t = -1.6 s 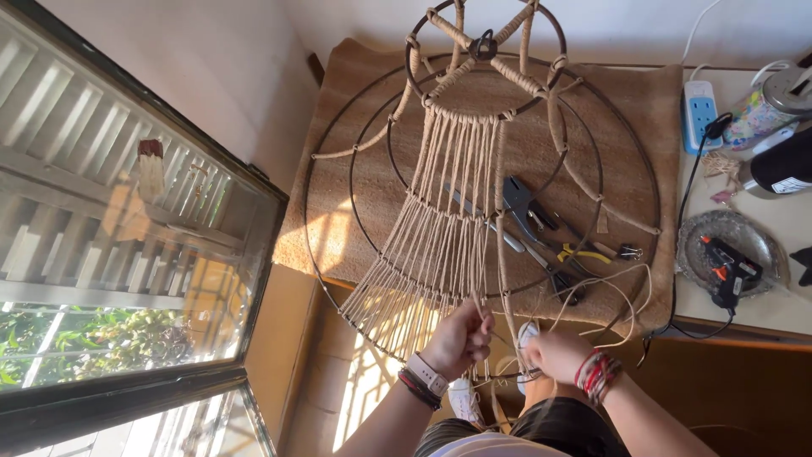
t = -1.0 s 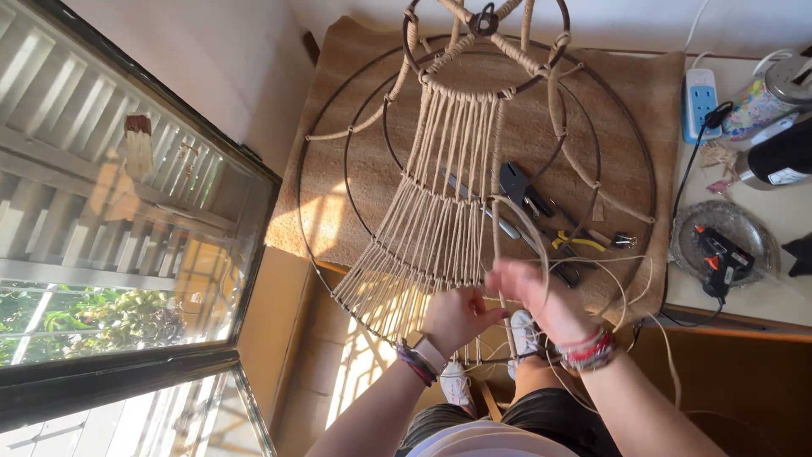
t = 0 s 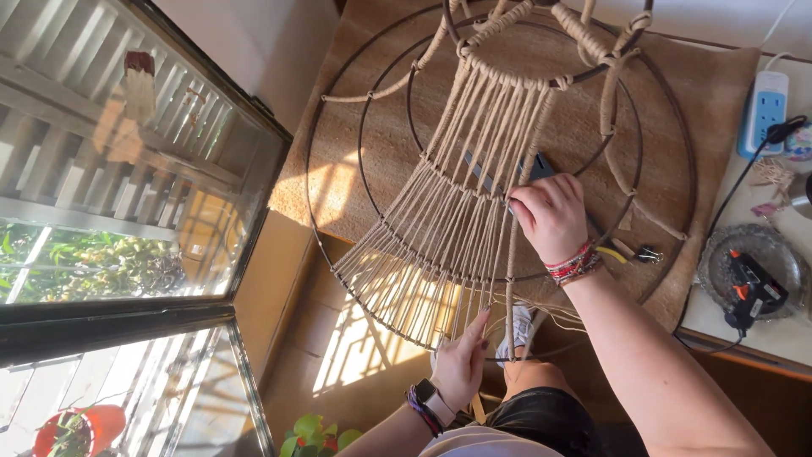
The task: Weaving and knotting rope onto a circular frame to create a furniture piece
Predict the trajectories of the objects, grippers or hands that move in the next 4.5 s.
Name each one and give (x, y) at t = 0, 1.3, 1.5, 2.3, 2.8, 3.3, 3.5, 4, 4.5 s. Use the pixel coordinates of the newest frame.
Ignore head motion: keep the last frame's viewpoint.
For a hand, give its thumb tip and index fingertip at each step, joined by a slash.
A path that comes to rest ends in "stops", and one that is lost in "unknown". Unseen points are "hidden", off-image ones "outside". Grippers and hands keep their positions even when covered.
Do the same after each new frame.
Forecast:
long beige jute cord: (497, 267) (497, 300) (495, 296) (485, 310) (487, 302) (492, 295) (491, 294) (496, 295) (479, 305)
left hand: (480, 342)/(483, 312) (494, 337)/(493, 303) (480, 347)/(490, 309) (479, 339)/(480, 311) (483, 350)/(491, 313) (500, 330)/(491, 310) (501, 325)/(489, 305) (512, 314)/(507, 319) (467, 332)/(475, 311)
right hand: (513, 195)/(515, 196) (501, 292)/(500, 278) (500, 291)/(500, 277) (486, 307)/(491, 309) (491, 284)/(501, 286) (501, 285)/(502, 276) (499, 283)/(502, 277) (495, 285)/(500, 276) (509, 278)/(499, 278)

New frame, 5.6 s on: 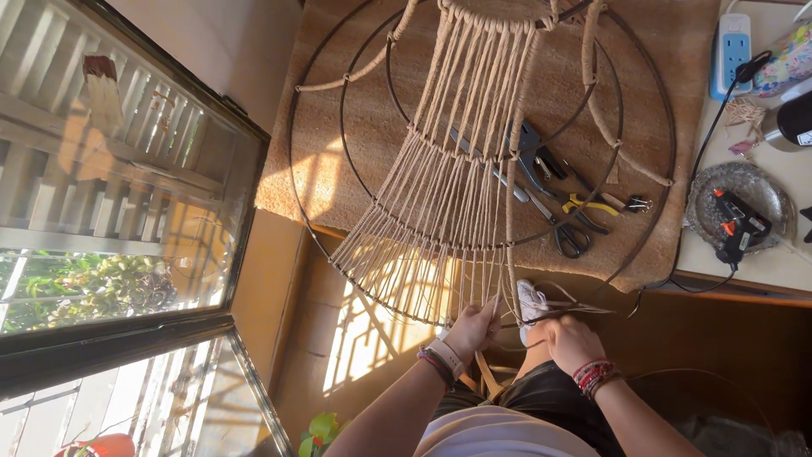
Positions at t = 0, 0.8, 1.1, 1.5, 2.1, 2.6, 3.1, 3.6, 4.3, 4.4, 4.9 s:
long beige jute cord: (514, 324) (503, 272) (498, 289) (503, 328) (515, 338) (522, 315) (523, 303) (510, 335) (552, 318) (538, 354) (512, 348)
left hand: (500, 299)/(497, 328) (507, 323)/(494, 334) (494, 308)/(501, 332) (500, 329)/(503, 317) (496, 309)/(512, 330) (495, 319)/(506, 330) (505, 330)/(495, 350) (521, 348)/(507, 366) (512, 332)/(513, 344) (508, 335)/(523, 341) (519, 336)/(512, 354)
right hand: (552, 335)/(549, 340) (549, 237)/(530, 225) (513, 260)/(500, 265) (525, 357)/(522, 375) (526, 359)/(522, 369) (538, 354)/(544, 373) (524, 302)/(509, 300) (524, 329)/(505, 324) (587, 282)/(571, 294) (574, 349)/(560, 364) (519, 264)/(523, 276)

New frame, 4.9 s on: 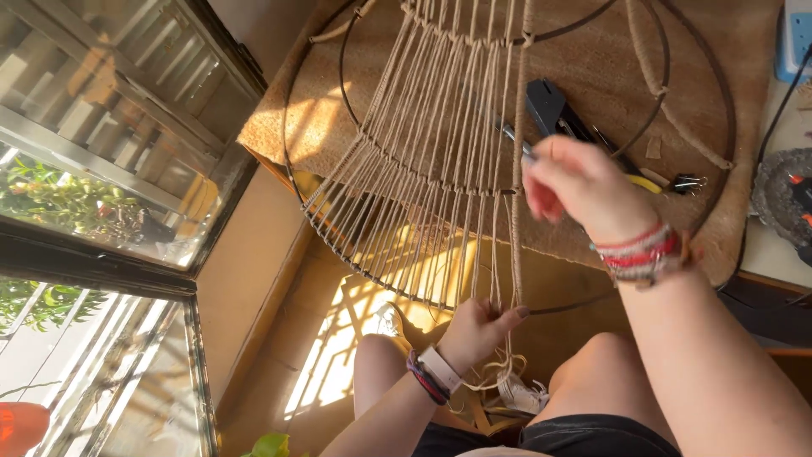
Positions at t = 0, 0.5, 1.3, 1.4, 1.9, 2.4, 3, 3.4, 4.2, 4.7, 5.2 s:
long beige jute cord: (505, 305) (527, 292) (502, 310) (504, 304) (503, 311) (513, 322) (521, 301) (496, 299) (504, 269) (522, 266) (506, 280)
left hand: (518, 306)/(506, 331) (475, 297)/(477, 310) (494, 294)/(499, 322) (501, 296)/(501, 325) (484, 293)/(510, 297) (468, 286)/(471, 318) (474, 286)/(480, 325) (485, 288)/(488, 329) (468, 295)/(470, 303) (496, 302)/(515, 317) (470, 302)/(482, 316)
right hand: (522, 163)/(527, 183) (526, 215)/(517, 226) (503, 347)/(499, 345) (504, 300)/(485, 283) (522, 335)/(516, 346) (547, 363)/(546, 383) (559, 300)/(545, 306) (574, 330)/(561, 325) (516, 259)/(511, 276) (514, 202)/(528, 225) (504, 219)/(521, 212)

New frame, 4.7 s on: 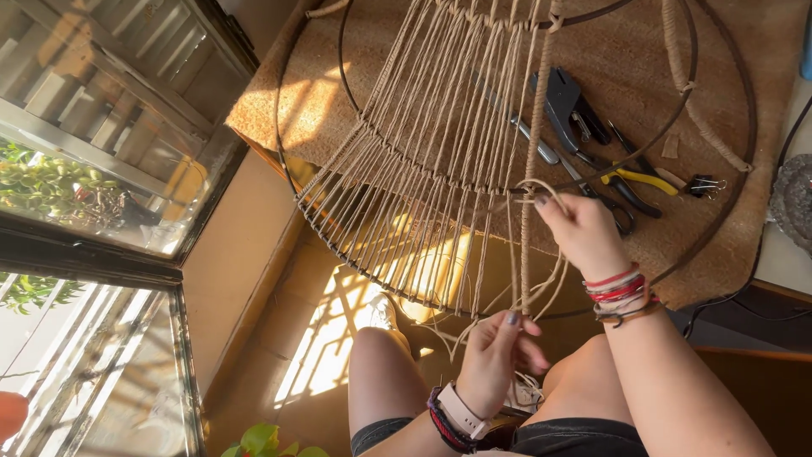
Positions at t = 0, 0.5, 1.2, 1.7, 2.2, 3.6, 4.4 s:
long beige jute cord: (543, 277) (525, 290) (503, 282) (507, 291) (547, 257) (536, 318) (530, 291)
left hand: (513, 314)/(534, 331) (484, 311)/(497, 327) (494, 313)/(496, 327) (477, 333)/(476, 345) (493, 325)/(499, 342) (484, 329)/(499, 341) (479, 333)/(489, 345)
right hand: (537, 207)/(551, 232) (525, 225)/(544, 218) (522, 239)/(513, 223) (509, 219)/(512, 210) (581, 147)/(560, 151) (534, 358)/(533, 378) (524, 314)/(527, 316)

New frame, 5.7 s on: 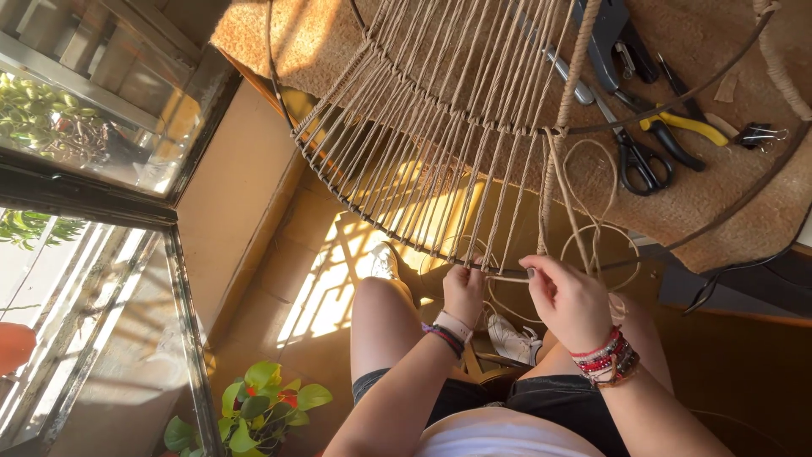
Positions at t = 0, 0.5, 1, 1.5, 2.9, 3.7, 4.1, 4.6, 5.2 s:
long beige jute cord: (571, 235) (569, 234) (553, 286) (545, 290) (566, 276) (546, 279) (532, 249) (516, 239) (549, 217)
left hand: (482, 261)/(488, 271) (526, 219)/(521, 221) (502, 311)/(521, 315) (525, 331)/(500, 350) (518, 325)/(531, 351) (479, 301)/(483, 276) (502, 266)/(497, 291) (494, 215)/(486, 220) (538, 167)/(559, 136)
right hand: (537, 273)/(523, 264) (537, 259)/(522, 248) (541, 380)/(528, 392) (540, 367)/(523, 356) (556, 374)/(554, 382) (662, 320)/(637, 304) (540, 202)/(515, 193) (490, 210)/(513, 227) (537, 84)/(531, 89)

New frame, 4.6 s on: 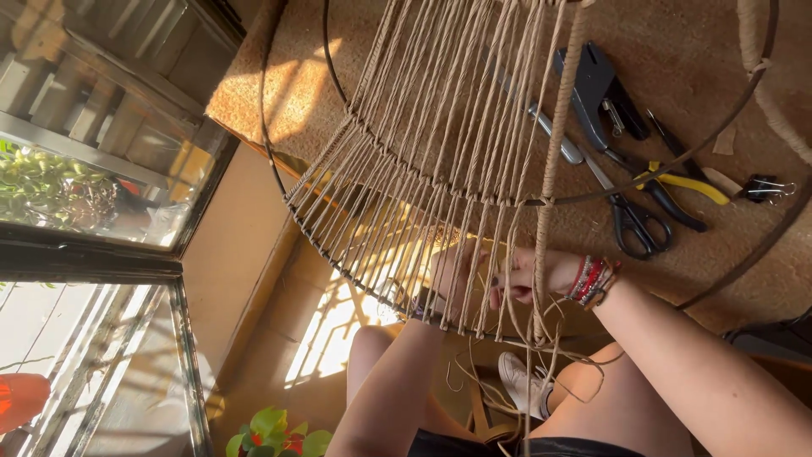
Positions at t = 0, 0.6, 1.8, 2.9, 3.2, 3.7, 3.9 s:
long beige jute cord: (510, 305) (538, 295) (554, 272) (532, 275) (545, 247) (536, 256) (536, 255)
left hand: (489, 275)/(482, 279) (516, 261)/(536, 230) (527, 139)/(519, 158) (583, 353)/(500, 262) (568, 311)/(514, 246) (542, 341)/(509, 289) (540, 349)/(501, 282)
right hand: (480, 281)/(504, 299) (523, 152)/(518, 156) (570, 187)/(570, 221) (505, 172)/(495, 183) (546, 172)/(585, 153) (539, 182)/(538, 194) (537, 189)/(533, 204)

